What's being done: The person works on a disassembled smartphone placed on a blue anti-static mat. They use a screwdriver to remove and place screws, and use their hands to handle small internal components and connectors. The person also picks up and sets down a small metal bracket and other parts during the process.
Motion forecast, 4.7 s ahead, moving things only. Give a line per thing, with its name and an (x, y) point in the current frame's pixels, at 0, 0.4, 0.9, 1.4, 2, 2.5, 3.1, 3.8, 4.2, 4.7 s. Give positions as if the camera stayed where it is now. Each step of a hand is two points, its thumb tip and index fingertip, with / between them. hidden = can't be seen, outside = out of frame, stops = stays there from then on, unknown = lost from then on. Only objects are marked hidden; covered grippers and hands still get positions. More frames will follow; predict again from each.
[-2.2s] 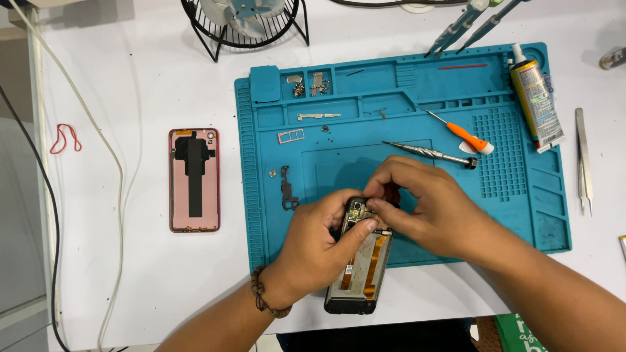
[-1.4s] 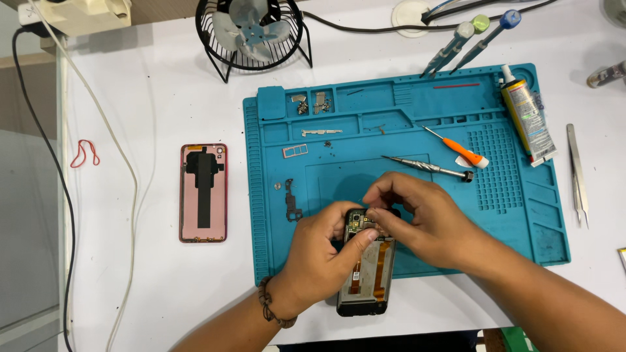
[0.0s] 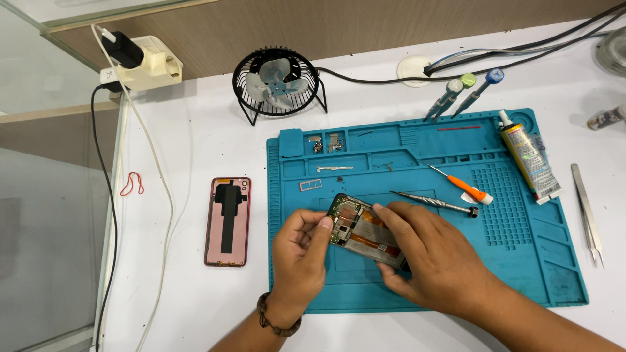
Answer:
disassembled smartphone body: (370, 233) (370, 231) (381, 239) (399, 249) stops
black plastic bracket: (306, 229) (306, 229) (306, 229) (306, 229) (306, 229) (306, 229) (306, 229) (303, 229) (303, 232) (361, 249)
left hand: (328, 222)/(332, 221) (329, 221)/(333, 218) (340, 230)/(339, 235) (362, 244)/(357, 241) (372, 278)/(376, 226) (370, 275)/(373, 223) (318, 170)/(318, 169) (307, 246)/(301, 209) (309, 248)/(304, 216) (363, 254)/(363, 228)
right hand: (382, 264)/(378, 207) (387, 260)/(380, 204) (400, 267)/(393, 214) (423, 275)/(416, 225) (422, 276)/(402, 227) (420, 275)/(399, 232) (441, 240)/(434, 232) (453, 228)/(445, 218) (452, 226)/(444, 217) (396, 250)/(387, 221)

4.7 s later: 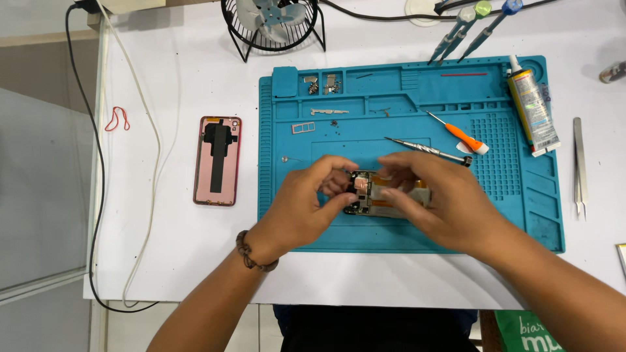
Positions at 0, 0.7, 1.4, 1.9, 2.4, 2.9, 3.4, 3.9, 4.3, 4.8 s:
left hand: (354, 197)/(356, 171) (340, 211)/(340, 204) (340, 209)/(338, 215) (343, 207)/(343, 214) (343, 208)/(344, 214) (343, 208)/(346, 212) (344, 210)/(346, 214) (342, 206)/(344, 213) (342, 208)/(344, 214) (346, 210)/(343, 215)
right hand: (387, 193)/(381, 164) (352, 186)/(345, 178) (351, 184)/(346, 176) (351, 180)/(346, 170) (353, 181)/(351, 173) (355, 177)/(353, 176) (353, 179)/(354, 175) (353, 177)/(356, 183) (359, 187)/(348, 172) (365, 206)/(356, 182)

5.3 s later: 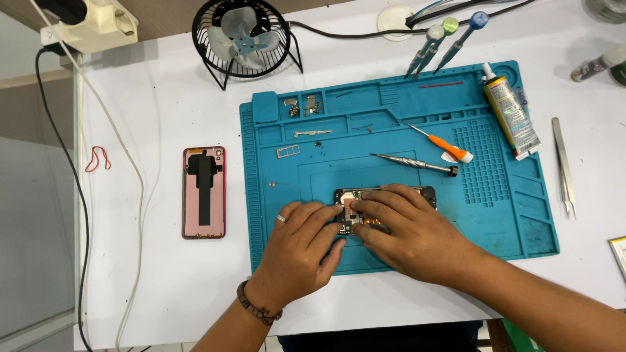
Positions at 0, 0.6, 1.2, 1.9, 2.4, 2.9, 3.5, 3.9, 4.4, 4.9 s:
silver precision screwdriver: (417, 163) (414, 162) (439, 157) (417, 161) (412, 164) (411, 163) (463, 135) (414, 167) (414, 169) (405, 179)
left hand: (344, 238)/(341, 227) (346, 231)/(340, 215) (330, 160)/(325, 171) (320, 163)/(320, 170) (315, 162)/(324, 154) (307, 156)/(313, 146) (323, 163)/(321, 140) (343, 183)/(333, 165) (340, 181)/(331, 167) (338, 178)/(328, 165)
right hand: (359, 235)/(355, 228) (437, 168)/(440, 162) (454, 159)/(458, 156) (436, 165)/(436, 163) (431, 170)/(432, 165) (430, 169)/(431, 164) (488, 135)/(487, 132) (414, 172)/(442, 141) (412, 172)/(437, 158) (406, 186)/(429, 182)

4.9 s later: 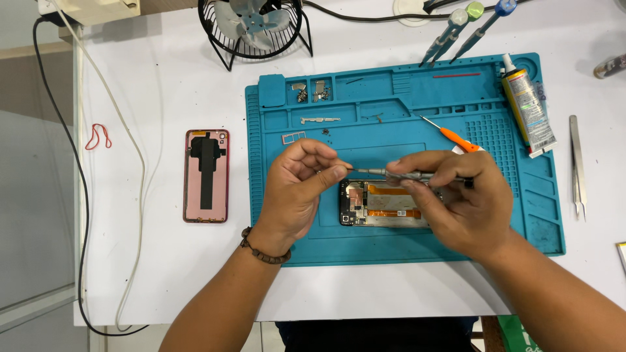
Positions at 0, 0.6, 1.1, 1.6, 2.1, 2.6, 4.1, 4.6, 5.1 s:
silver precision screwdriver: (415, 175) (401, 161) (374, 169) (373, 168) hidden hidden (462, 141) (455, 148) (446, 161)
tiny screw: (350, 169) (351, 176) (342, 184) hidden hidden hidden hidden hidden hidden
left hand: (344, 170)/(335, 157) (342, 211)/(342, 189) (349, 218)/(347, 196) (346, 220)/(345, 202) (345, 219)/(342, 204) (345, 218)/(343, 202) (331, 184)/(331, 175) (313, 143)/(315, 151) (334, 165)/(334, 175)
right hand: (415, 183)/(441, 180) (390, 165)/(411, 144) (367, 176)/(376, 157) (363, 177)/(371, 158) (348, 181)/(347, 167) (328, 181)/(351, 178) (444, 141)/(477, 118) (439, 149)/(470, 121) (430, 162)/(458, 136)

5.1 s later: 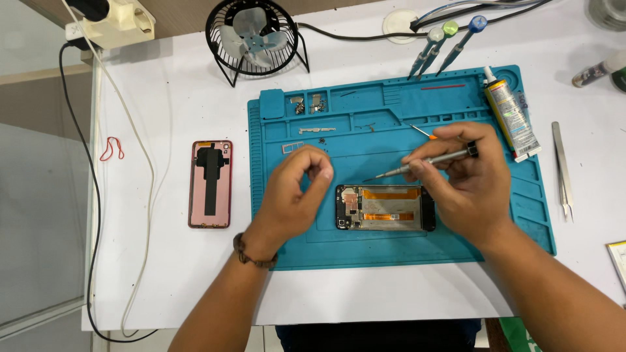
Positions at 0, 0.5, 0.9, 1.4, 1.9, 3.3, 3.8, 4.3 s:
silver precision screwdriver: (428, 162) (415, 174) (417, 174) (414, 184) (394, 191) (380, 211) (372, 215) hidden
tiny screw: hidden (349, 190) (353, 189) (350, 188) (345, 183) (346, 225) hidden hidden
left hand: (327, 169)/(327, 178) (344, 191)/(335, 192) (344, 192)/(333, 166) (341, 189)/(331, 163) (337, 182)/(325, 160) (336, 225)/(342, 188) (334, 226)/(339, 192) (335, 227)/(340, 195)
right hand: (415, 164)/(438, 139) (411, 174)/(435, 151) (412, 175)/(436, 152) (408, 188)/(434, 169) (401, 203)/(423, 197) (379, 207)/(383, 189) (364, 217)/(360, 203) (335, 229)/(335, 225)

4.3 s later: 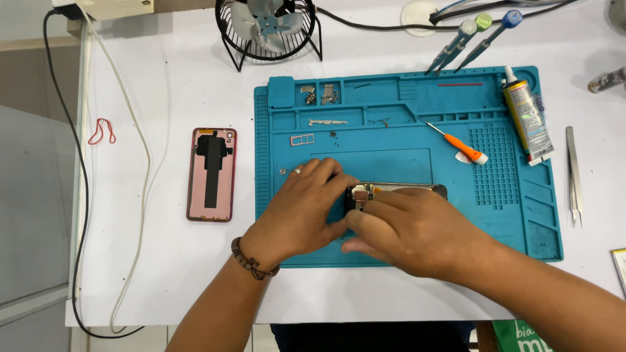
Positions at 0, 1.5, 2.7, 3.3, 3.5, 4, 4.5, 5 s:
silver precision screwdriver: hidden hidden (437, 179) (430, 184) (429, 179) (423, 172) (381, 186) (367, 190)
left hand: (348, 221)/(355, 187) (336, 151)/(339, 145) (354, 181)/(348, 155) (357, 179)/(345, 162) (357, 178)/(345, 162) (348, 182)/(341, 147) (349, 203)/(348, 181) (351, 202)/(350, 182)
right hand: (355, 224)/(356, 220) (365, 229)/(361, 225) (437, 182)/(472, 172) (427, 189)/(463, 179) (422, 184)/(461, 180) (419, 177)/(450, 162) (373, 194)/(379, 175) (355, 199)/(364, 184)

